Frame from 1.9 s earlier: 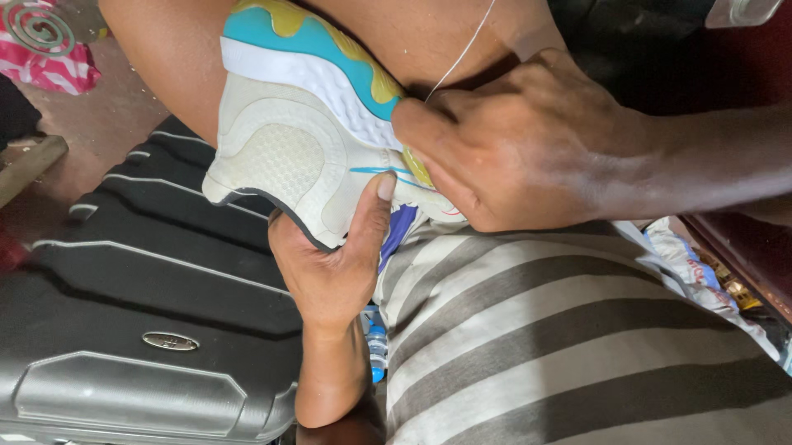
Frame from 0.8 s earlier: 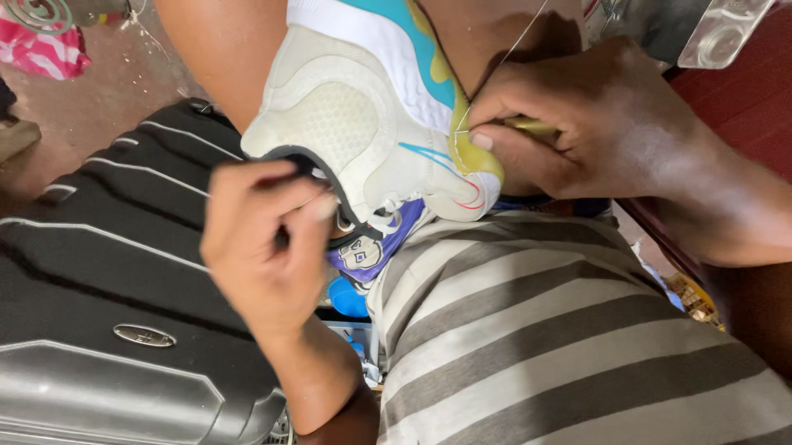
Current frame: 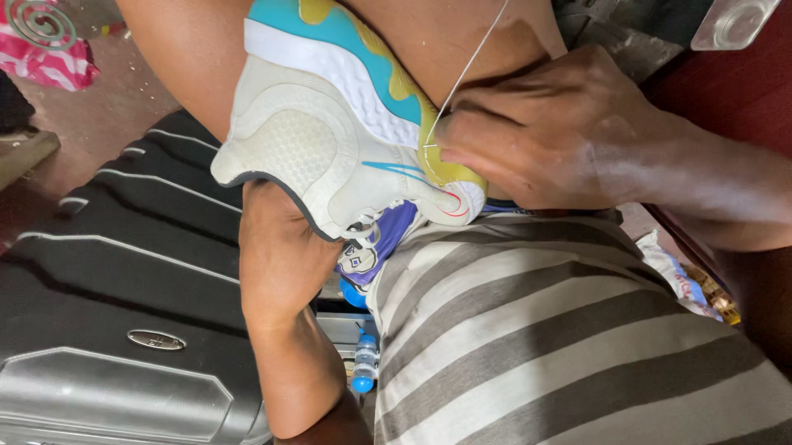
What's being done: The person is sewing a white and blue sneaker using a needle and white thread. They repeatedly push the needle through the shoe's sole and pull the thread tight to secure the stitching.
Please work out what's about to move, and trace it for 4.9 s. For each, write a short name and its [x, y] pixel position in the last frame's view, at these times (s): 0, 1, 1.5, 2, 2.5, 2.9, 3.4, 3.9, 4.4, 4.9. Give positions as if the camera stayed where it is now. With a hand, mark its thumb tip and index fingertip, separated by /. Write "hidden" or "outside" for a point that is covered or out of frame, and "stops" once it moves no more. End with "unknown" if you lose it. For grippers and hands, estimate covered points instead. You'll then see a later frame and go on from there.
white and blue sneaker: [340, 130] [326, 126] [315, 121] [329, 122] [343, 118] stops
sewing awl with yellow handle: [436, 146] [444, 131] [462, 123] [477, 123] [522, 124] [526, 139] [535, 136] [544, 132] [484, 162] [483, 163]
white thread: [468, 67] [454, 61] [450, 73] [457, 79] [460, 143] [487, 71] [489, 61] [488, 147] [457, 173] [477, 114]
left hand: [363, 192]/[361, 169] [354, 189]/[343, 185] [351, 184]/[333, 172] [356, 176]/[327, 159] [281, 235]/[269, 202] [511, 160]/[497, 151] [506, 166]/[496, 154] [451, 198]/[415, 151] [488, 179]/[424, 79] [505, 186]/[422, 77]
right hand: [451, 154]/[457, 140] [415, 159]/[474, 120] [435, 160]/[483, 103] [454, 147]/[508, 113] [544, 131]/[610, 108] [540, 146]/[590, 126] [558, 145]/[550, 131] [512, 148]/[530, 129] [459, 192]/[469, 163] [493, 141]/[480, 112]

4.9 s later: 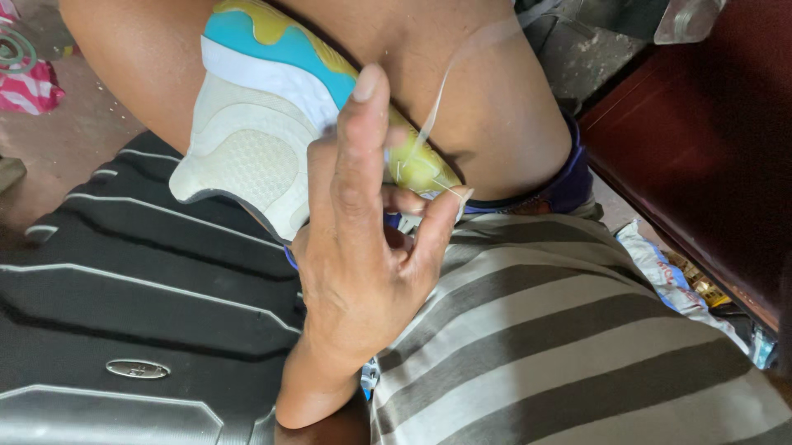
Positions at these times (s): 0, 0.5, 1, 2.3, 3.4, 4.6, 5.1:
white and blue sneaker: [291, 130] [291, 130] [287, 150] [298, 148] [300, 138] [256, 141] [292, 148]
sewing awl with yellow handle: [435, 173] [432, 174] [422, 164] [428, 167] [494, 127] hidden [448, 115]
white thread: [427, 124] [404, 144] [416, 160] [418, 136] [442, 144] [403, 59] [451, 74]
left hand: [459, 195]/[356, 93] [312, 253]/[299, 236] [297, 217]/[278, 215] [336, 195]/[294, 188] [288, 226]/[266, 177] [319, 210]/[293, 180] [308, 206]/[309, 162]
right hand: [447, 149]/[431, 122] [438, 157]/[400, 111] [379, 226]/[367, 124] [374, 206]/[376, 108] [440, 169]/[471, 139] [350, 155]/[360, 165] [475, 115]/[466, 115]

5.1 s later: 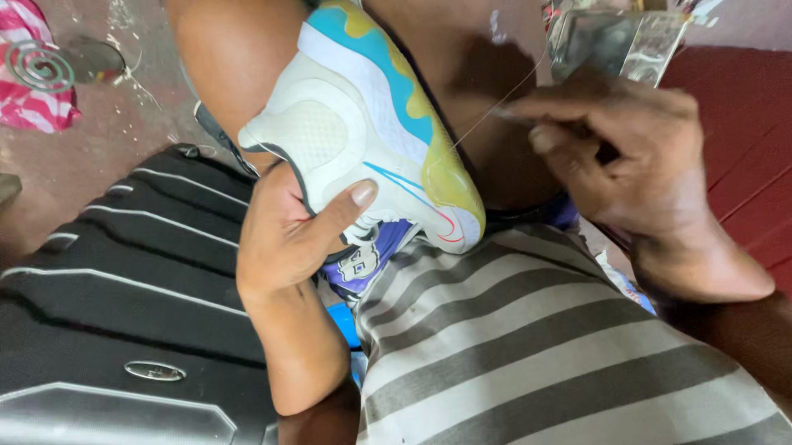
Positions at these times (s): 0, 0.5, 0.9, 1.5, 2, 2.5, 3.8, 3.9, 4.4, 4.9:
white and blue sneaker: [361, 136] [368, 125] [366, 120] [372, 117] [364, 117] [377, 121] [369, 126] stops
sewing awl with yellow handle: [505, 114] [448, 154] [445, 147] [448, 136] [434, 138] [451, 138] [446, 138] [449, 137] [446, 132] [443, 134]
white thread: [493, 111] [493, 111] [493, 111] [493, 111] [493, 111] [279, 171] [439, 140] [443, 140] [439, 138] [436, 140]
left hand: [367, 190]/[366, 153] [371, 182]/[366, 143] [375, 181]/[368, 146] [390, 181]/[382, 167] [386, 174]/[385, 167] [297, 214]/[296, 205] [349, 179]/[346, 170] [361, 187]/[367, 164] [380, 175]/[364, 150] [381, 183]/[372, 166]
right hand: [530, 114]/[522, 113] [490, 160]/[467, 143] [487, 165]/[460, 140] [490, 163]/[468, 116] [457, 142]/[471, 139] [448, 139]/[463, 123] [459, 150]/[467, 132] [462, 152]/[466, 135] [452, 144]/[467, 130] [437, 158]/[480, 135]

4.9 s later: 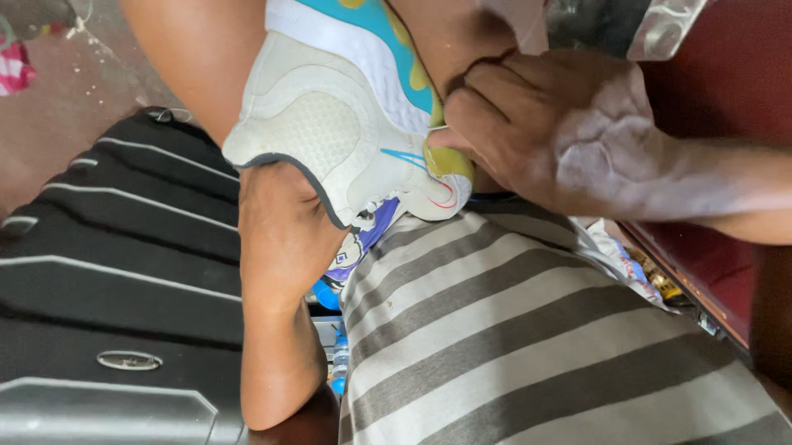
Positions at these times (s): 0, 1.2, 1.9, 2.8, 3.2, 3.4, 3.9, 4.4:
sewing awl with yellow handle: [442, 127] hidden [636, 132] [587, 130] [564, 129] [544, 128] [467, 140] [476, 134]
white thread: [433, 132] [491, 106] [556, 149] [496, 85] [496, 90] [481, 111] [208, 198] [459, 114]
left hand: [373, 179]/[362, 161] [496, 165]/[477, 143] [496, 182]/[491, 81] [525, 175]/[450, 49] [334, 216]/[340, 213] [320, 188]/[314, 187] [87, 193]/[109, 266] [336, 195]/[323, 174]
right hand: [434, 154]/[482, 129] [519, 126]/[577, 97] [579, 165]/[591, 150] [602, 76]/[591, 38] [537, 129]/[519, 80] [507, 174]/[509, 86] [412, 179]/[425, 80] [420, 191]/[429, 70]

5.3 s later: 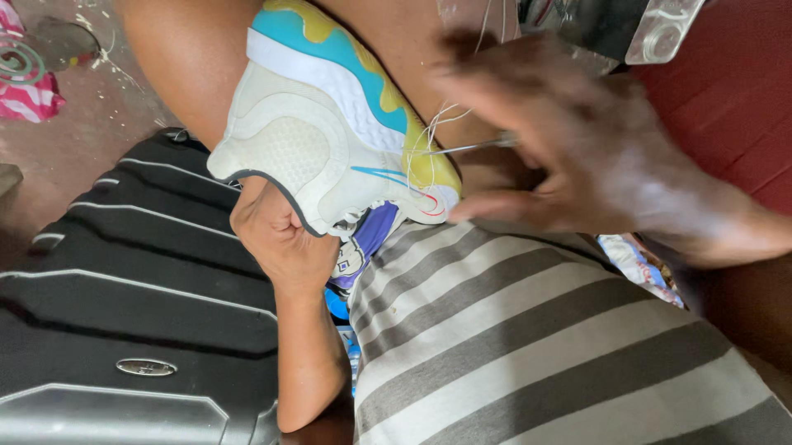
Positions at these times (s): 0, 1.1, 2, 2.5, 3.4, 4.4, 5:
white and blue sneaker: [334, 133] [344, 132] [317, 164] [318, 156] [306, 150] [299, 170] [302, 160]
sewing awl with yellow handle: [501, 141] hidden hidden [400, 171] [374, 164] [421, 158] [409, 166]
white thread: [433, 130] [260, 172] [456, 109] [456, 109] [456, 109] [190, 198] [198, 213]
left hand: [339, 180]/[311, 208] [350, 195]/[334, 197] [338, 213]/[332, 201] [342, 208]/[333, 195] [345, 204]/[334, 201] [297, 211]/[280, 197] [266, 209]/[275, 229]
right hand: [450, 201]/[429, 64] [389, 150]/[394, 142] [474, 138]/[453, 128] [436, 168]/[403, 153] [430, 177]/[407, 161] [390, 174]/[400, 156] [391, 178]/[400, 164]

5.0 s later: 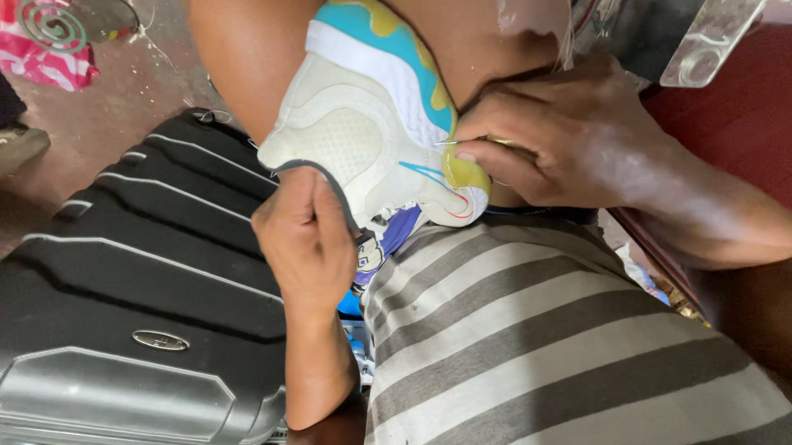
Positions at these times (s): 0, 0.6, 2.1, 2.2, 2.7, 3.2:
white and blue sneaker: [377, 126] [388, 124] [413, 106] stops
sewing awl with yellow handle: [483, 141] [456, 139] hidden [527, 155] [567, 177] hidden
white thread: [266, 171] [454, 146] [526, 112] [513, 136] [495, 184] [530, 99]
left hand: [323, 177]/[327, 199] [404, 178]/[393, 161] [485, 170]/[487, 163] [449, 186]/[451, 176] [513, 197]/[464, 98] [519, 199]/[470, 91]
right hand: [461, 152]/[474, 138] [458, 147]/[470, 133] [517, 241]/[509, 156] [492, 169]/[508, 103] [511, 197]/[519, 181] [531, 159]/[532, 135]

